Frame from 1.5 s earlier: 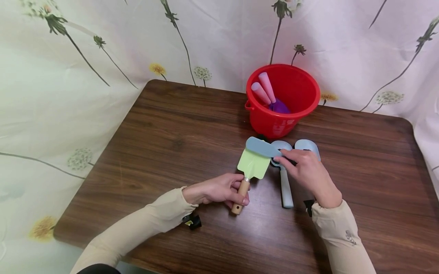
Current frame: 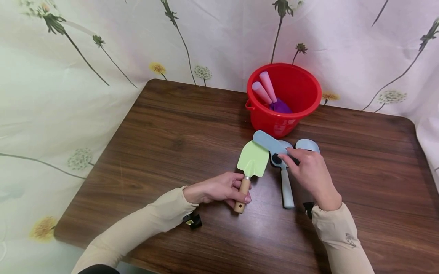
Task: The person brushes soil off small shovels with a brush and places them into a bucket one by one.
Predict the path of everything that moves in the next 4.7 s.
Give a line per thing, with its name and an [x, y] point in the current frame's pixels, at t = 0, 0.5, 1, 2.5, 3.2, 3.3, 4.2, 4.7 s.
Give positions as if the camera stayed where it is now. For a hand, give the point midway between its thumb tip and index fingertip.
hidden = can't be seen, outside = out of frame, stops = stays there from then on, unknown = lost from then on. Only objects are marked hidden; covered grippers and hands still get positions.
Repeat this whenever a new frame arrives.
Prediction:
light blue brush: [276, 147] [261, 166] [265, 161] [266, 161] [271, 155] [267, 161] [271, 157] [274, 152]
right hand: [273, 154] [258, 173] [262, 168] [264, 168] [269, 163] [265, 168] [268, 165] [270, 161]

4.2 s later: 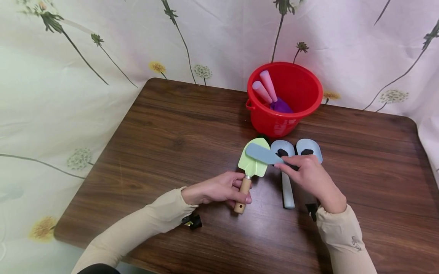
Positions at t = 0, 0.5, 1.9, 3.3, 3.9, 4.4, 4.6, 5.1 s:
green trowel with wooden handle: [250, 169] [251, 167] [250, 170] [242, 159] [242, 164] [248, 170] [249, 168] [250, 167]
light blue brush: [272, 158] [274, 152] [274, 155] [284, 149] [266, 164] [267, 166] [269, 163] [281, 148]
left hand: [242, 196] [242, 195] [240, 197] [232, 183] [235, 184] [239, 191] [239, 193] [238, 197]
right hand: [269, 165] [271, 161] [272, 162] [281, 159] [263, 172] [265, 173] [268, 171] [277, 157]

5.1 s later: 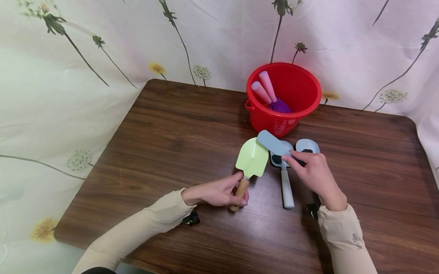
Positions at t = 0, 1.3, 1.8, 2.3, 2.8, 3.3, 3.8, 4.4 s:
green trowel with wooden handle: [249, 167] [254, 168] [255, 169] [256, 158] [252, 169] [254, 171] [255, 157] [254, 169]
light blue brush: [280, 148] [271, 156] [283, 147] [267, 171] [271, 161] [281, 148] [265, 169] [272, 155]
right hand: [277, 157] [269, 162] [281, 156] [267, 176] [271, 167] [278, 156] [265, 176] [271, 162]

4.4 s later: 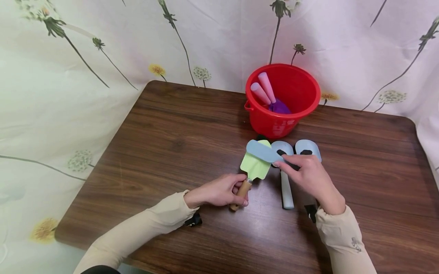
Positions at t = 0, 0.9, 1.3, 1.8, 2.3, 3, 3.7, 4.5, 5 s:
green trowel with wooden handle: [253, 170] [253, 157] [252, 167] [254, 170] [254, 175] [254, 174] [255, 175] [250, 169] [251, 173]
light blue brush: [272, 155] [270, 169] [278, 157] [279, 151] [262, 168] [279, 155] [288, 152] [276, 165] [266, 168]
right hand: [270, 162] [269, 174] [276, 165] [276, 160] [259, 175] [277, 163] [287, 161] [275, 173] [266, 174]

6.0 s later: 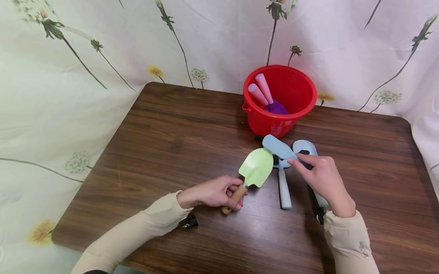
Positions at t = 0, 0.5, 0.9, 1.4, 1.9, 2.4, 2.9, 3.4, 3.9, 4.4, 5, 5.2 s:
green trowel with wooden handle: [251, 176] [262, 160] [264, 116] [273, 103] [273, 105] [276, 108] stops
light blue brush: [284, 151] [283, 160] [280, 162] [280, 161] [284, 161] [296, 159] [304, 159] [301, 161] [295, 160] [288, 163] [290, 162] [292, 161]
left hand: [235, 202] [238, 178] [238, 132] [248, 112] [246, 104] [242, 145] [265, 192] [271, 192] [273, 189] stops
right hand: [284, 160] [281, 166] [278, 167] [277, 168] [281, 167] [294, 165] [301, 165] [299, 167] [290, 172] [284, 177] [286, 177] [287, 176]

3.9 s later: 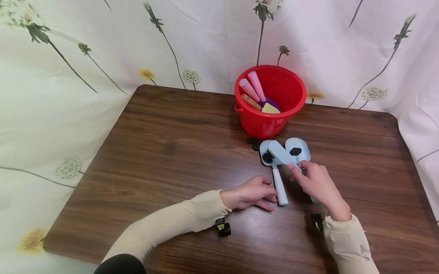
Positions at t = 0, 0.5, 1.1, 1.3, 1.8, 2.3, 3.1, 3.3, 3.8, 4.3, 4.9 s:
light blue brush: [287, 158] [280, 161] [282, 160] [283, 159] [286, 158] [288, 157] [298, 146] [299, 141] [285, 133] [280, 144] [276, 162]
light blue shovel with white handle: [275, 169] [275, 169] [275, 169] [274, 169] [271, 169] [269, 168] [270, 163] [271, 159] [265, 139] [262, 150] [259, 169]
left hand: [266, 188] [267, 186] [266, 186] [266, 186] [266, 188] [264, 189] [259, 186] [259, 183] [256, 162] [250, 174] [247, 197]
right hand: [282, 170] [276, 176] [279, 175] [280, 174] [283, 173] [285, 171] [295, 156] [298, 152] [286, 140] [280, 151] [277, 167]

